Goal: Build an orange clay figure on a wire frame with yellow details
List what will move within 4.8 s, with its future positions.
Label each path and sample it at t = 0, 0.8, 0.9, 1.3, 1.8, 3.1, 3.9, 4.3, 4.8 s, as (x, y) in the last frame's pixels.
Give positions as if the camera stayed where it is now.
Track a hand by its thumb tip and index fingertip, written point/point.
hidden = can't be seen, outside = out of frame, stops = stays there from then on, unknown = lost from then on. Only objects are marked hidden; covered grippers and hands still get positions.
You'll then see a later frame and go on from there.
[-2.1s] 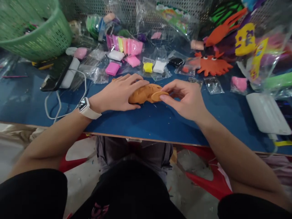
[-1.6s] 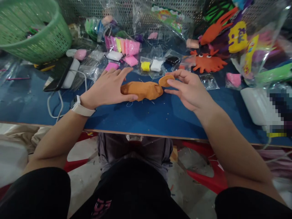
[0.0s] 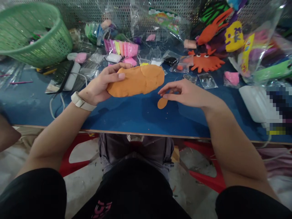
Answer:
large orange clay body on wire frame: (136, 81) (143, 90) (143, 90) (143, 90) (143, 91) (142, 90) (133, 61) (125, 48) (116, 45)
small orange clay disc: (162, 103) (160, 104) (160, 104) (160, 104) (160, 104) (160, 104) (162, 106) (163, 110) (165, 108)
left hand: (129, 75)/(128, 68) (139, 87)/(139, 76) (139, 88)/(139, 76) (139, 88)/(139, 76) (138, 88)/(139, 76) (134, 85)/(138, 74) (114, 50)/(126, 51) (92, 39)/(116, 36) (93, 34)/(111, 36)
right hand: (159, 98)/(162, 94) (160, 83)/(158, 87) (158, 83)/(158, 87) (157, 88)/(159, 89) (162, 80)/(160, 87) (166, 72)/(158, 86) (157, 107)/(161, 102) (158, 111)/(165, 109) (160, 113)/(168, 106)

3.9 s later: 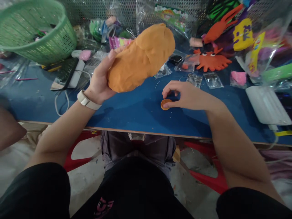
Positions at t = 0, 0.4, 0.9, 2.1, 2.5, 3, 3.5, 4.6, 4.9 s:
large orange clay body on wire frame: (141, 58) (133, 46) (126, 43) (150, 44) (150, 46) (152, 45) (155, 41) (162, 45) (163, 39)
small orange clay disc: (166, 105) (167, 109) (170, 107) (161, 66) (161, 65) (161, 63) (165, 61) (169, 58) (156, 55)
left hand: (121, 47)/(133, 48) (99, 35)/(124, 32) (101, 30)/(118, 33) (133, 40)/(141, 34) (132, 38)/(139, 36) (132, 35)/(141, 36) (132, 38)/(146, 45) (142, 38)/(148, 43) (156, 57)/(152, 46)
right hand: (161, 106)/(165, 101) (162, 110)/(169, 108) (164, 112)/(172, 105) (159, 53)/(164, 65) (165, 51)/(163, 64) (159, 55)/(162, 59) (161, 51)/(158, 63) (163, 52)/(158, 62) (167, 46)/(154, 61)

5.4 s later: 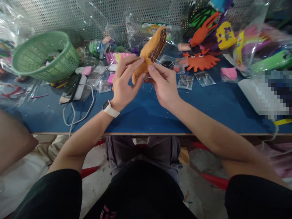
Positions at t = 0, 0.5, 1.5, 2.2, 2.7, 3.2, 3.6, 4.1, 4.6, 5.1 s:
large orange clay body on wire frame: (149, 54) (146, 55) (146, 57) (146, 59) (147, 59) (149, 58) (151, 53) stops
small orange clay disc: (144, 64) (145, 64) (147, 63) (147, 64) (148, 66) (151, 62) (154, 58) (157, 55) (159, 58) (156, 60)
left hand: (145, 70)/(143, 61) (143, 70)/(148, 54) (143, 75)/(142, 70) (146, 78)/(141, 70) (145, 79)/(143, 73) (146, 78)/(144, 67) (138, 75)/(144, 67) (141, 76)/(146, 48) (149, 82)/(146, 50) (149, 79)/(145, 54)
right hand: (147, 63)/(144, 71) (142, 68)/(143, 77) (147, 66)/(145, 72) (149, 67)/(144, 73) (150, 60)/(147, 76) (154, 56)/(149, 69) (147, 66)/(151, 64) (147, 67)/(154, 61) (147, 67)/(155, 63) (148, 67)/(154, 66)

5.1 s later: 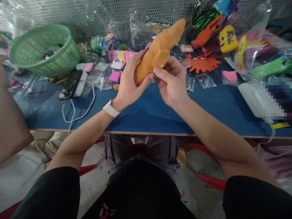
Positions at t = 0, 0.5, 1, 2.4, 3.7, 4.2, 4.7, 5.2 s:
large orange clay body on wire frame: (158, 52) (159, 51) (159, 50) (155, 53) (152, 51) (152, 54) (151, 54) (150, 59)
small orange clay disc: (161, 59) (161, 61) (158, 64) hidden hidden hidden hidden hidden
left hand: (153, 78)/(151, 52) (153, 82)/(149, 50) (152, 81)/(148, 52) (149, 74)/(147, 54) (146, 73)/(143, 53) (150, 77)/(143, 55) (155, 70)/(145, 53) (154, 70)/(147, 56)
right hand: (153, 66)/(159, 65) (170, 48)/(162, 64) (158, 56)/(160, 70) (166, 51)/(156, 62) (155, 59)/(154, 64) (153, 60)/(157, 68) (157, 59)/(158, 67) (149, 72)/(150, 63)

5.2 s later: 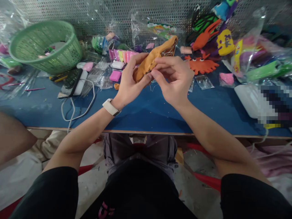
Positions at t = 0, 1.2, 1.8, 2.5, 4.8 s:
large orange clay body on wire frame: (153, 59) (150, 67) (155, 68) (157, 68) (159, 66)
left hand: (156, 70)/(149, 57) (141, 63)/(150, 63) (145, 65)/(150, 69) (148, 67)/(150, 72) unknown
right hand: (152, 72)/(152, 63) (169, 50)/(166, 52) (165, 54)/(161, 61) (166, 54)/(162, 60) (164, 57)/(167, 56)

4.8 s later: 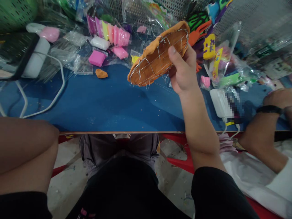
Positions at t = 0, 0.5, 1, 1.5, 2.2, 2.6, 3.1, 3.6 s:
large orange clay body on wire frame: (159, 55) (160, 54) (159, 51) (150, 56) (147, 62) (149, 75) (150, 78) (153, 76)
right hand: (169, 44)/(168, 44) (170, 40)/(168, 44) (176, 38)/(167, 43) (163, 46)/(159, 52) (164, 46)/(162, 43) (148, 72)/(153, 71) (146, 73)/(151, 75) (155, 67)/(157, 73)

